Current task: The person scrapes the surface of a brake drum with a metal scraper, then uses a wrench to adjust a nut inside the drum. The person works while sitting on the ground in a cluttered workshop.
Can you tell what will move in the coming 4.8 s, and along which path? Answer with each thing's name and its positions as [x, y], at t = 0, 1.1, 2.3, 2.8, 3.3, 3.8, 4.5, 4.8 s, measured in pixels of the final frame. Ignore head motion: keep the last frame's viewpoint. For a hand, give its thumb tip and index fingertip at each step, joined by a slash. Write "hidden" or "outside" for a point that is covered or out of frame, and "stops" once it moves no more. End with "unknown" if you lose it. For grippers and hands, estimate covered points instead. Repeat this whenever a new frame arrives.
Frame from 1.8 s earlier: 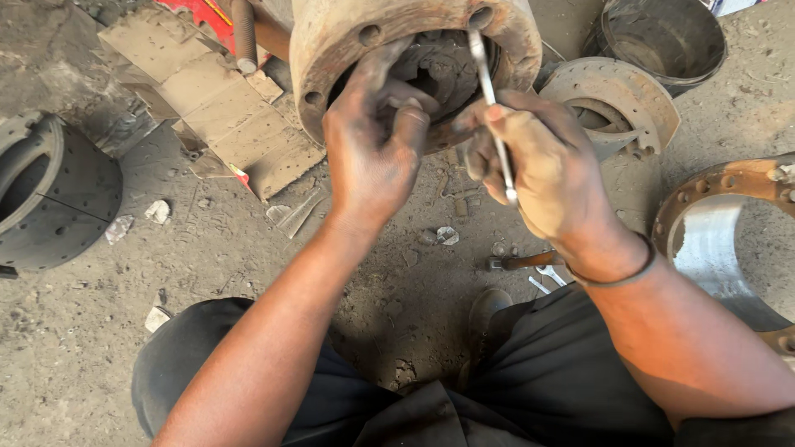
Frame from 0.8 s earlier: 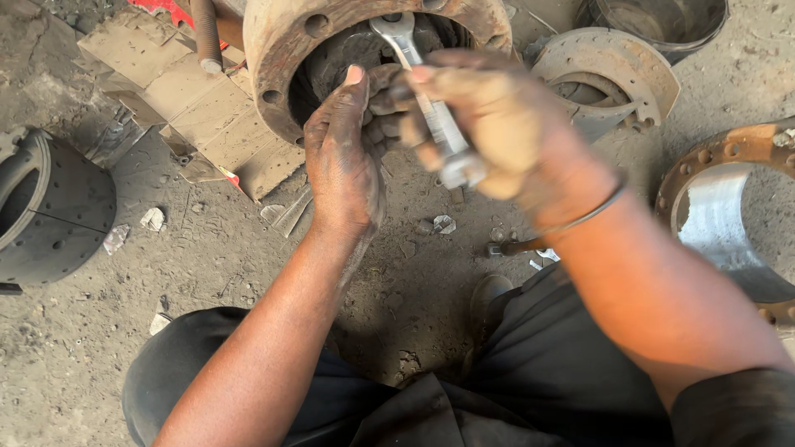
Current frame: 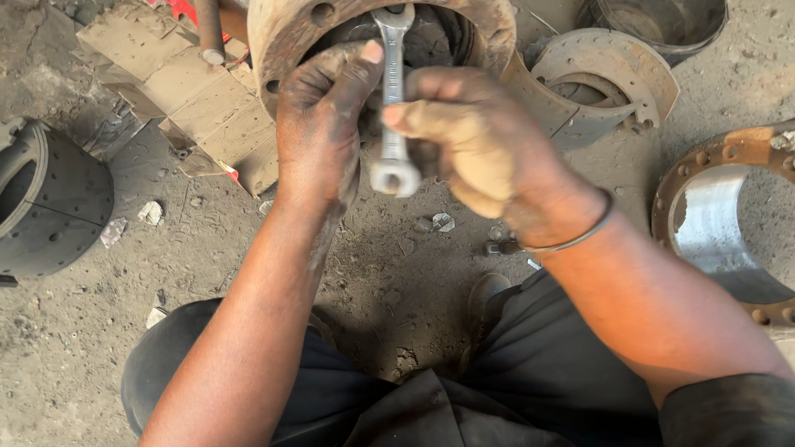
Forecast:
silver open-ended wrench: [394, 99] [361, 96] [503, 65] [485, 64] [449, 62] [458, 70] [457, 83] [455, 78]
left hand: [369, 50]/[386, 77] [333, 50]/[381, 54] [426, 75]/[442, 63] [394, 83]/[369, 17] [406, 97]/[366, 7] [419, 104]/[368, 14] [403, 96]/[375, 11] [397, 100]/[372, 23]
right hand: [421, 107]/[410, 120] [374, 98]/[365, 112] [524, 87]/[507, 97] [445, 99]/[441, 47] [430, 103]/[427, 9] [424, 106]/[419, 7] [419, 98]/[413, 12] [421, 98]/[417, 12]

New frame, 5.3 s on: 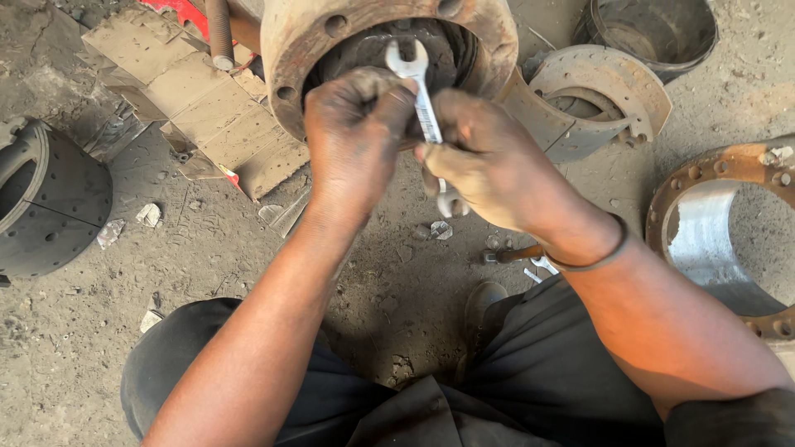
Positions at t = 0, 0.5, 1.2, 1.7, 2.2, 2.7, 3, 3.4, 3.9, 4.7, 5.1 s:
silver open-ended wrench: [429, 124] [385, 120] [489, 76] [396, 113] [475, 97] [387, 111] [484, 63] [414, 115] [472, 67] [443, 92] [439, 108]
small dark nut: [404, 25] [396, 30] [420, 34] [399, 28] [414, 37] [400, 25] [409, 29] [402, 26] [409, 24] [401, 22] [401, 27]
left hand: [407, 79]/[407, 112] [375, 60]/[387, 94] [447, 98]/[451, 91] [381, 57]/[387, 96] [445, 98]/[451, 108] [379, 56]/[389, 87] [420, 78]/[429, 87] [403, 63]/[417, 90] [434, 84]/[443, 92] [399, 67]/[409, 76] [415, 77]/[423, 89]
right hand: [422, 151]/[417, 147] [395, 138]/[378, 155] [514, 91]/[499, 101] [414, 128]/[417, 137] [489, 123]/[474, 132] [413, 126]/[406, 130] [524, 76]/[509, 98] [431, 136]/[426, 141] [503, 91]/[487, 102] [479, 94]/[468, 106] [466, 133]/[459, 141]

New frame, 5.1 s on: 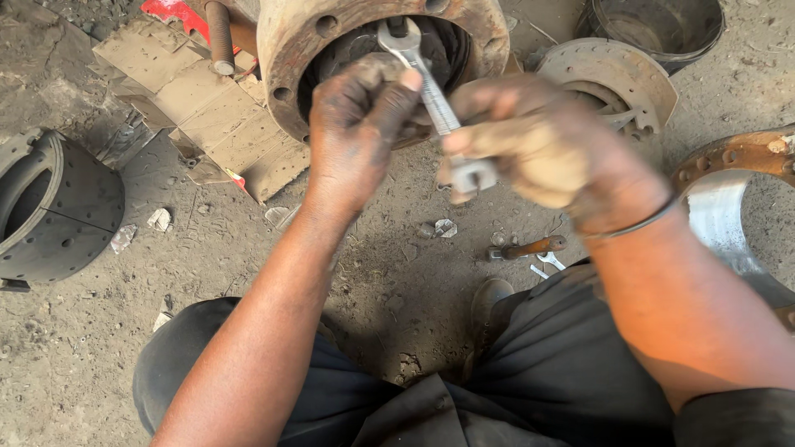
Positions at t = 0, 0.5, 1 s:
silver open-ended wrench: [436, 104] [479, 61] [396, 111]
left hand: [411, 74]/[421, 87] [410, 86]/[422, 79] [377, 73]/[374, 84]
right hand: [463, 129]/[456, 137] [500, 91]/[514, 114] [401, 134]/[395, 135]

